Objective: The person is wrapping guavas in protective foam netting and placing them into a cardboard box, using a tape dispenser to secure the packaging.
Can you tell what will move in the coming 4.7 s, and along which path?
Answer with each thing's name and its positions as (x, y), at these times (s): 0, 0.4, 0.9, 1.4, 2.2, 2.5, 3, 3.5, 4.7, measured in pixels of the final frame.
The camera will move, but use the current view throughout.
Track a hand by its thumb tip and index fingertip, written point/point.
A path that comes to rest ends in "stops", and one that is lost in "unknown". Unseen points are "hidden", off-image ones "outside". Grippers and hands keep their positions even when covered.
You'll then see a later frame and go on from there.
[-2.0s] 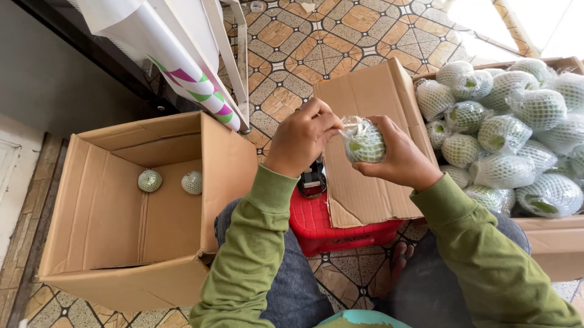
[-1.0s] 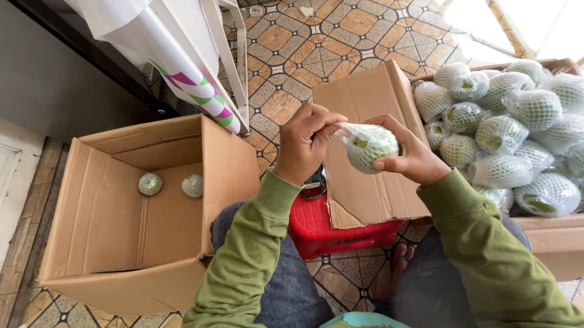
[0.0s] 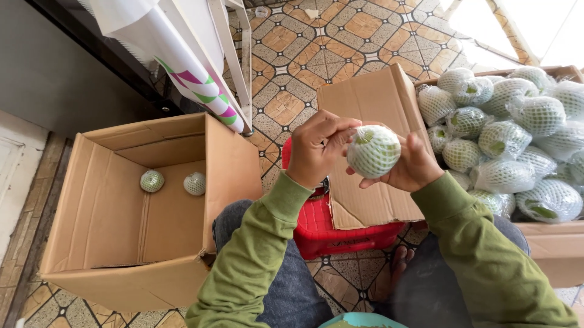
green guava in white foam net and plastic wrap: (373, 151) (357, 139) (352, 141) (349, 134) (362, 139) (365, 151) (356, 144) (368, 124) (289, 103)
left hand: (354, 127)/(356, 121) (331, 107)/(339, 101) (331, 105)/(339, 100) (335, 113)/(342, 107) (342, 118)/(348, 113) (345, 125)/(349, 122) (339, 115)/(346, 112) (338, 129)/(350, 117) (295, 113)/(279, 106)
right hand: (413, 135)/(360, 128) (344, 168)/(372, 116) (377, 156)/(388, 132) (400, 130)/(393, 127) (404, 129)/(388, 110) (398, 127)/(346, 142) (383, 155)/(350, 138) (351, 152)/(392, 119) (317, 165)/(316, 173)

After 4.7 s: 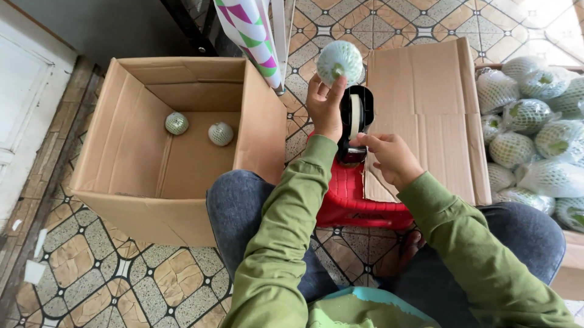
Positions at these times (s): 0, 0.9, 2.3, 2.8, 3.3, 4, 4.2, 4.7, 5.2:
green guava in white foam net and plastic wrap: (339, 64) (340, 69) (411, 84) (411, 90) (422, 93) (448, 111) (450, 110) (444, 110) (442, 107)
left hand: (345, 75)/(327, 66) (358, 78)/(318, 73) (418, 114)/(392, 61) (416, 103)/(393, 61) (417, 114)/(401, 57) (440, 113)/(439, 109) (439, 109)/(429, 105) (429, 108)/(424, 104) (423, 105)/(429, 101)
right hand: (356, 134)/(352, 143) (355, 143)/(355, 148) (429, 108)/(435, 109) (424, 116)/(439, 120) (468, 99)/(484, 99) (425, 153)/(465, 76) (421, 150)/(460, 76) (420, 148)/(459, 78) (418, 143)/(459, 80)

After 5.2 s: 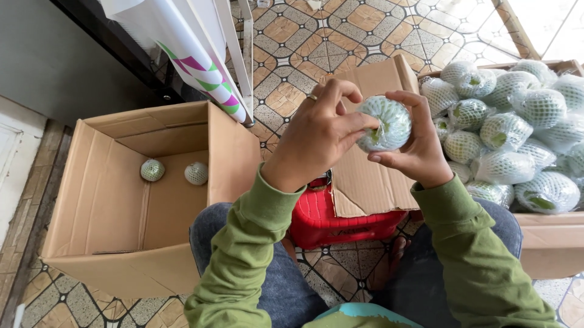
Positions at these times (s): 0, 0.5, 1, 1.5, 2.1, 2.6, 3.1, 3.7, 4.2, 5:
green guava in white foam net and plastic wrap: (383, 124) (380, 124) (374, 130) (372, 132) (367, 129) (354, 127) (361, 135) (370, 139) (368, 125) (384, 113)
left hand: (364, 126)/(368, 122) (357, 120)/(353, 119) (358, 109)/(358, 108) (363, 123)/(371, 122) (351, 108)/(362, 99) (339, 93)/(346, 88) (355, 112)/(363, 105) (357, 120)/(367, 112) (349, 109)/(355, 102) (369, 128)/(360, 94)
right hand: (372, 159)/(395, 97) (367, 152)/(386, 98) (364, 153)/(384, 100) (357, 158)/(374, 106) (422, 110)/(346, 115) (417, 137)/(411, 83) (388, 113)/(348, 121) (409, 116)/(350, 146) (384, 141)/(365, 107) (373, 146)/(410, 83)

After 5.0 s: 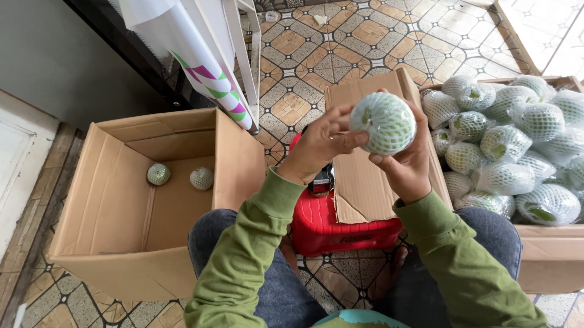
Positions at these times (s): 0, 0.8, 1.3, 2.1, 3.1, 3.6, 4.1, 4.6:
green guava in white foam net and plastic wrap: (382, 124) (329, 124) (326, 114) (314, 109) (343, 120) (352, 119) (365, 127) (360, 130)
left hand: (368, 137)/(359, 105) (338, 146)/(308, 110) (338, 129)/(305, 105) (320, 124)/(301, 107) (351, 142)/(323, 101) (361, 139)/(337, 99) (355, 141)/(352, 110) (357, 147)/(342, 117)
right hand: (371, 155)/(407, 96) (321, 176)/(320, 179) (322, 173)/(323, 179) (335, 208)/(331, 215) (360, 133)/(375, 139) (360, 134)/(382, 141) (382, 148)/(404, 150) (387, 135)/(391, 126)

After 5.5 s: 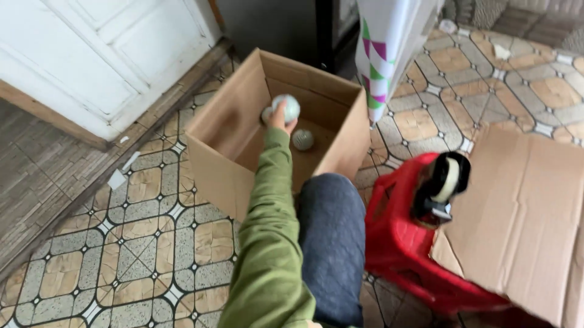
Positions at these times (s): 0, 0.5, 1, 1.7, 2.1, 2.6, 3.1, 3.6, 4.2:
green guava in white foam net and plastic wrap: (286, 108) (279, 154) hidden hidden hidden (295, 143) stops
left hand: (284, 97)/(274, 108) (260, 152)/(275, 160) (264, 114)/(258, 113) (401, 194)/(377, 190) (502, 245)/(487, 233) (519, 221)/(510, 212) (578, 219)/(569, 147) (530, 178)/(518, 178) (533, 193)/(532, 187)

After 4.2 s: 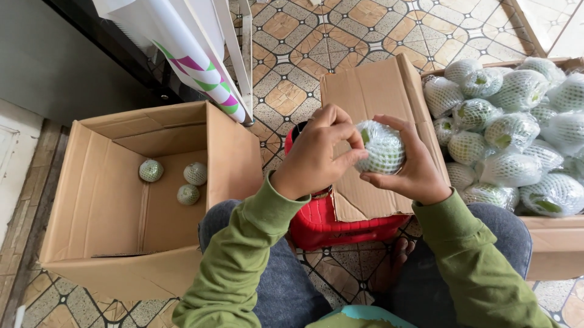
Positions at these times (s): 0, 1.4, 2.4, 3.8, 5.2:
green guava in white foam net and plastic wrap: (379, 149) (369, 151) (367, 161) (347, 164) (381, 139)
left hand: (362, 153)/(358, 150) (352, 125)/(343, 132) (344, 130)/(346, 127) (350, 127)/(352, 120) (350, 132)/(356, 122)
right hand: (355, 182)/(374, 121) (353, 178)/(365, 125) (359, 190)/(358, 138) (411, 131)/(371, 119) (376, 157)/(406, 123)

